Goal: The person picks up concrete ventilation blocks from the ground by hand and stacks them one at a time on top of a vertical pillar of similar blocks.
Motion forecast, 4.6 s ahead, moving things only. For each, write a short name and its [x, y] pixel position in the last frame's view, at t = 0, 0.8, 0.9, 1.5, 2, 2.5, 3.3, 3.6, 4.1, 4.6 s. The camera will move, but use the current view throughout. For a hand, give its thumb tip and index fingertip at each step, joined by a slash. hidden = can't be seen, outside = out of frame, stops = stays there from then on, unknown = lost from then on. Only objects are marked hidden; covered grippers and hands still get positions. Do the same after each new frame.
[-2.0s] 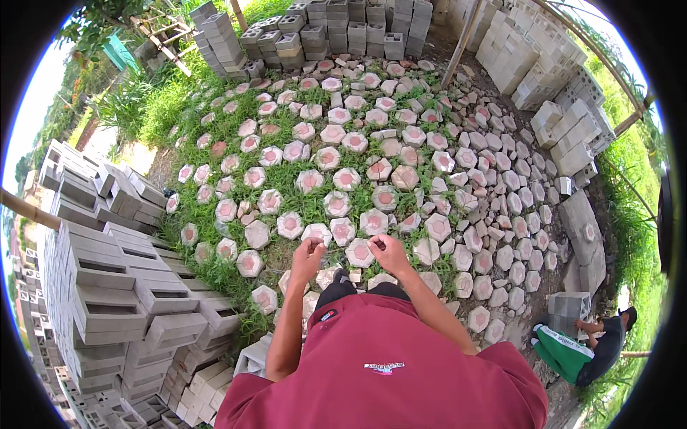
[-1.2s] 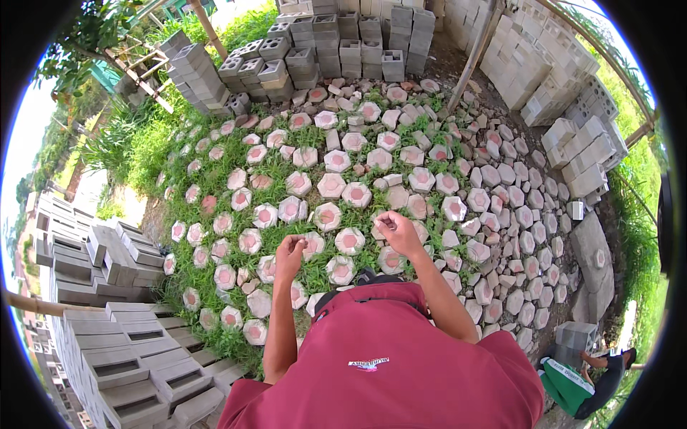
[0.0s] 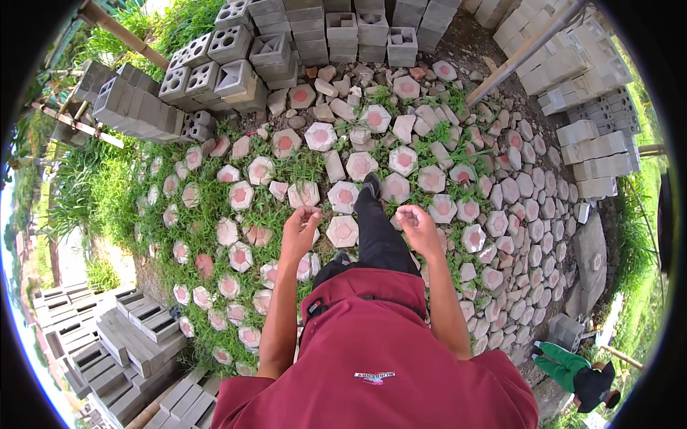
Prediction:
gray square concrete ventilation block: [371, 20] [371, 20] [371, 20] [371, 20] [371, 20] [371, 26] [375, 20] [381, 13] [368, 27] [350, 43]
left hand: [316, 215]/[316, 213] [340, 63]/[341, 65] [338, 62]/[339, 64] [352, 23]/[354, 26] [362, 34]/[363, 42] [371, 35]/[368, 43] [376, 33]/[373, 37] [389, 31]/[386, 35] [382, 42]/[378, 50] [368, 51]/[360, 64]
right hand: [399, 214]/[400, 212] [396, 69]/[398, 69] [395, 63]/[397, 63] [392, 28]/[396, 31] [392, 34]/[398, 38] [380, 26]/[385, 30] [388, 25]/[388, 25] [397, 18]/[396, 21] [388, 28]/[383, 33] [364, 30]/[363, 39]

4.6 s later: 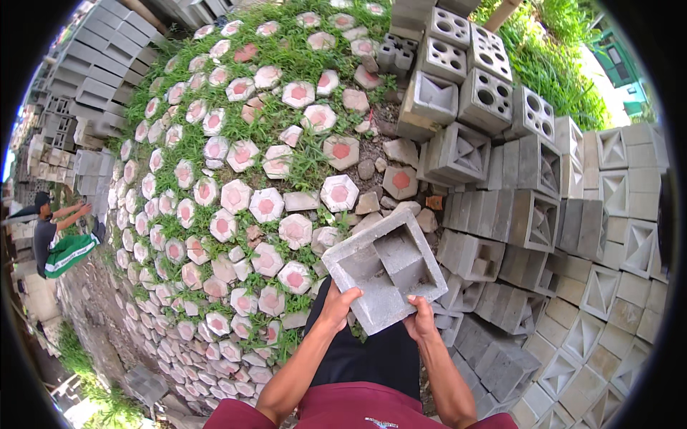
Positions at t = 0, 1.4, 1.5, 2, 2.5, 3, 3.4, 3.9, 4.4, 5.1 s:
gray square concrete ventilation block: [384, 270] [128, 159] [124, 164] [94, 205] [69, 222] [57, 219] [57, 226] [53, 230] [50, 218] [48, 206]
left hand: [359, 292]/[354, 272] [133, 190]/[138, 193] [131, 195]/[133, 197] [102, 226]/[104, 224] [74, 238]/[77, 238] [60, 230]/[61, 231] [60, 235]/[62, 237] [53, 241]/[56, 240] [50, 229]/[52, 227] [46, 215]/[49, 212]
right hand: [411, 297]/[404, 289] [148, 128]/[158, 133] [139, 134]/[152, 128] [97, 183]/[104, 183] [68, 207]/[75, 202] [57, 205]/[63, 200] [55, 213]/[62, 208] [50, 223]/[56, 216] [48, 213]/[54, 211] [49, 204]/[53, 206]

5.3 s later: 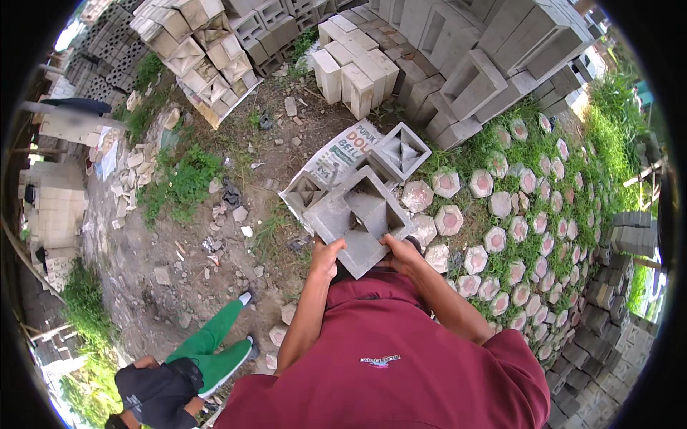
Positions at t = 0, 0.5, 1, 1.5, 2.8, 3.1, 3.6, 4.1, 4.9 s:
gray square concrete ventilation block: [359, 221] [339, 217] [361, 190] [365, 184] [369, 177] [369, 177] [369, 177] [369, 177] hidden
left hand: [345, 244]/[338, 226] [324, 235]/[325, 229] [351, 205]/[350, 204] [356, 198]/[353, 199] [346, 228]/[349, 222] [406, 249]/[409, 243] [465, 330]/[464, 328] [514, 331]/[509, 330] [569, 333]/[566, 332]
right hand: [382, 240]/[379, 239] [354, 231]/[359, 229] [375, 198]/[379, 198] [378, 192]/[382, 192] [373, 257]/[383, 251] [416, 303]/[425, 299] [446, 351]/[449, 348] [493, 355]/[492, 353] [551, 356]/[550, 355]

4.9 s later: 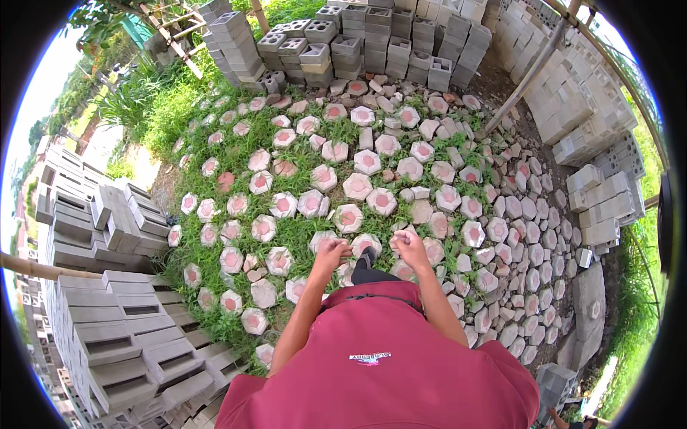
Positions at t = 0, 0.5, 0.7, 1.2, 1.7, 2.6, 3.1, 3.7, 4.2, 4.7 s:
left hand: [346, 243]/[349, 243] [348, 144]/[349, 146] [361, 118]/[362, 119] [369, 55]/[369, 58] [385, 56]/[385, 59] [415, 44]/[416, 46] [423, 56]/[423, 58] [423, 72]/[418, 74] [428, 73]/[424, 73] [433, 69]/[429, 68]
right hand: [395, 239]/[395, 235] [393, 143]/[393, 142] [396, 124]/[396, 126] [401, 83]/[400, 85] [412, 70]/[410, 73] [438, 67]/[439, 70] [439, 58]/[440, 61] [444, 70]/[453, 73] [445, 81]/[449, 80] [450, 78]/[451, 82]

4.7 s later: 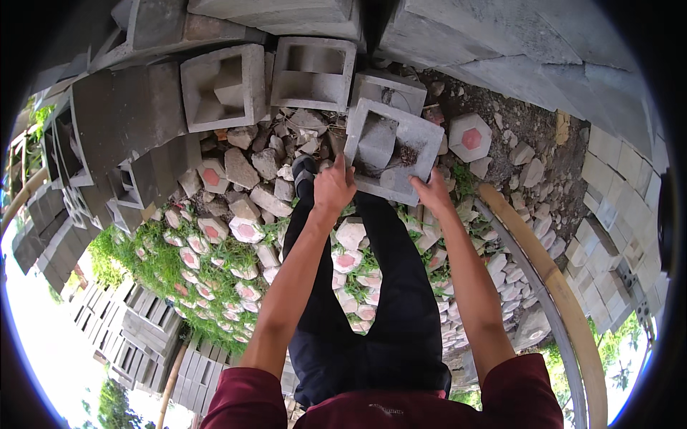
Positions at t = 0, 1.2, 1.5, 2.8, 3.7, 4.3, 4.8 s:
light gray square concrete ventilation block: [392, 151] [261, 311] [227, 349] outside [240, 414] [261, 423] [265, 423]
left hand: [351, 172]/[342, 160] [239, 298]/[246, 286] [201, 302]/[209, 285] [191, 412]/[179, 402] [253, 410]/[243, 404] [278, 425]/[266, 418] [277, 422]/[278, 413]
right hand: [411, 179]/[417, 168] [285, 331]/[297, 311] [220, 388]/[240, 377] outside/[158, 428] [226, 412]/[221, 399] [253, 419]/[247, 407] [255, 422]/[256, 413]

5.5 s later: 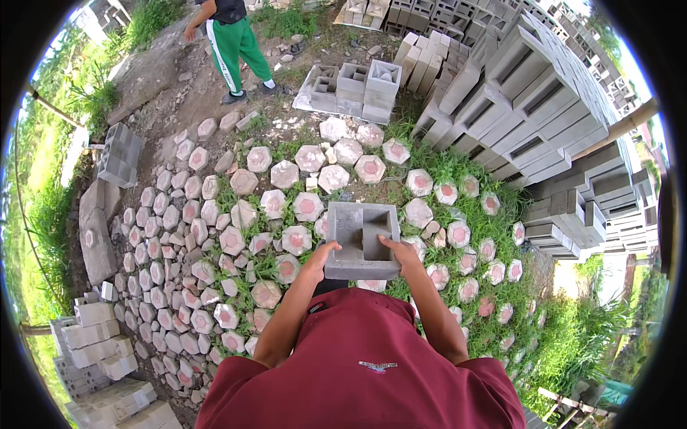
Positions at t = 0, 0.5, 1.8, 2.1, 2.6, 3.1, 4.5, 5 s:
light gray square concrete ventilation block: [362, 239] [313, 169] [316, 55] [306, 50] [313, 60] [308, 63] [307, 82] [318, 85]
left hand: [339, 245]/[342, 244] [288, 177]/[294, 181] [300, 55]/[299, 56] [290, 47]/[290, 49] [302, 51]/[304, 55] [306, 52]/[309, 56] [311, 73]/[315, 76] [322, 79]/[323, 81]
right hand: [382, 237]/[384, 241] [338, 173]/[337, 173] [330, 62]/[334, 65] [310, 57]/[317, 62] [311, 66]/[318, 73] [298, 66]/[299, 76] [310, 73]/[321, 78] [315, 88]/[315, 95]

